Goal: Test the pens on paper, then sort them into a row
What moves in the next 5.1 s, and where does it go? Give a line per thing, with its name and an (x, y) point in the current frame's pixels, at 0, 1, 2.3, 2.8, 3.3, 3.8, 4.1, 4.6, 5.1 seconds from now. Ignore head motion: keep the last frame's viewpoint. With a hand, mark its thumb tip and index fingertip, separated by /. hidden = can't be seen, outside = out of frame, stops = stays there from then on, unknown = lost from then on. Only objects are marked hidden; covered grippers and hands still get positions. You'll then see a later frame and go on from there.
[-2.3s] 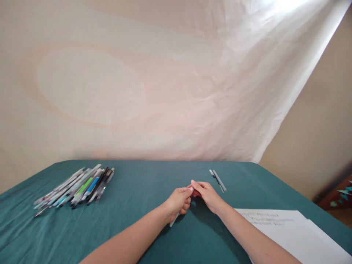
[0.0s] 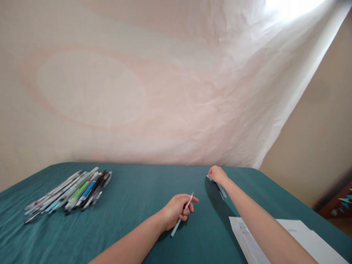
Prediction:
light blue pen barrel: (183, 216) (185, 194) (187, 195) (188, 195) (188, 194) (189, 195) (188, 194) (189, 195) (187, 197)
left hand: (193, 198)/(198, 202) (176, 182)/(179, 179) (176, 182)/(179, 181) (177, 182)/(179, 180) (178, 182)/(180, 181) (178, 182)/(180, 181) (176, 181)/(178, 179) (178, 182)/(179, 183) (170, 177)/(171, 179)
right hand: (210, 175)/(209, 177) (186, 196)/(182, 203) (189, 192)/(185, 200) (188, 193)/(187, 200) (188, 194)/(187, 200) (188, 194)/(187, 200) (187, 196)/(188, 199) (188, 194)/(188, 198) (186, 198)/(187, 202)

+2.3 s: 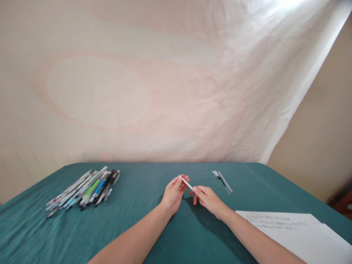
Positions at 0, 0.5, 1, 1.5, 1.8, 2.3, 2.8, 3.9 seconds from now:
light blue pen barrel: (193, 190) (193, 189) (194, 189) (194, 190) (194, 189) (195, 189) (193, 192) (220, 184)
thin pen refill: hidden hidden hidden hidden hidden hidden (180, 180) (190, 194)
left hand: (182, 178)/(184, 176) (182, 177)/(185, 176) (183, 178)/(185, 177) (183, 178)/(185, 177) (181, 177)/(183, 175) (183, 178)/(184, 178) (175, 173)/(176, 175) (181, 177)/(182, 180)
right hand: (194, 187)/(191, 195) (194, 188)/(193, 195) (193, 189)/(193, 194) (194, 189)/(193, 195) (193, 191)/(194, 194) (194, 189)/(193, 193) (192, 192)/(193, 197) (219, 184)/(220, 183)

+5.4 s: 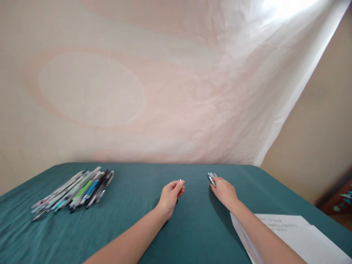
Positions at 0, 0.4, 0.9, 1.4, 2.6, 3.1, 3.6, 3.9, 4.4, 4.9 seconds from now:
clear pen with black grip: (105, 188) (105, 188) (105, 188) (105, 188) (105, 188) (105, 188) (105, 188) (117, 190) (139, 193) (173, 208)
left hand: (183, 182)/(185, 184) (192, 190)/(195, 196) (193, 192)/(196, 199) (193, 193)/(198, 204) unknown
right hand: (213, 184)/(213, 183) (194, 187)/(191, 189) (195, 188)/(194, 191) (213, 176)/(213, 178) (164, 230)/(165, 239) (166, 228)/(166, 235) (165, 227)/(167, 233) (166, 227)/(167, 234) (170, 214)/(169, 220) (191, 190)/(187, 192)

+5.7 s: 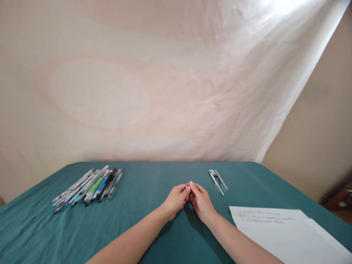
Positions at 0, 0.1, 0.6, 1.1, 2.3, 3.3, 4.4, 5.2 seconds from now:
clear pen with black grip: (178, 204) (179, 205) (180, 206) (179, 206) (179, 206) (184, 190) (186, 190) (188, 189)
clear and black pen cap: hidden hidden (196, 182) (205, 171) stops
left hand: (192, 186)/(191, 195) (192, 186)/(191, 195) (188, 187)/(191, 189) (186, 188)/(188, 189) (188, 188)/(190, 190) (176, 179)/(179, 176) stops
right hand: (192, 183)/(188, 187) (192, 184)/(188, 187) (200, 177)/(196, 177) (205, 168)/(207, 169) (206, 174)/(203, 172) (187, 192)/(187, 201) (187, 193)/(188, 196) (191, 187)/(188, 196)

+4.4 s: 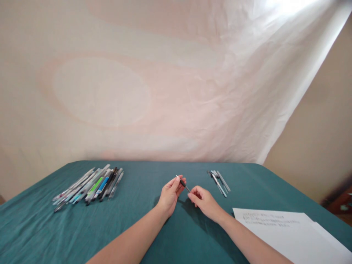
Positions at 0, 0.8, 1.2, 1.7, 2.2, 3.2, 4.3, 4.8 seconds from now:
clear pen with black grip: (189, 191) (191, 190) (193, 189) (192, 191) (189, 193) hidden (211, 184) (211, 184)
thin pen refill: hidden hidden (181, 175) (180, 179) (170, 177) (194, 208) (215, 181) (215, 181)
left hand: (179, 179)/(182, 177) (180, 179)/(182, 177) (173, 175)/(175, 174) (180, 180)/(181, 180) (161, 169)/(161, 171) (185, 184)/(187, 187) (182, 182)/(184, 183) (183, 183)/(186, 184)
right hand: (190, 194)/(191, 197) (194, 188)/(191, 197) (195, 187)/(191, 196) (193, 190)/(190, 197) (191, 193)/(189, 200) (210, 177)/(210, 177) (213, 179)/(213, 180) (213, 181)/(213, 182)

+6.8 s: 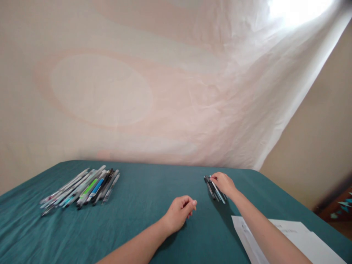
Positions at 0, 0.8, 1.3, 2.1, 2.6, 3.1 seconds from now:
gray translucent pen: (110, 186) hidden hidden (184, 191) (187, 195) (188, 201)
left hand: (196, 202)/(195, 211) (125, 177)/(127, 177) (119, 181)/(121, 181) (181, 187)/(184, 186) (176, 183)/(183, 180) (176, 184)/(181, 184)
right hand: (212, 178)/(212, 181) (188, 207)/(184, 206) (189, 207)/(185, 205) (189, 197)/(184, 205) (188, 198)/(184, 207) (186, 201)/(184, 210)

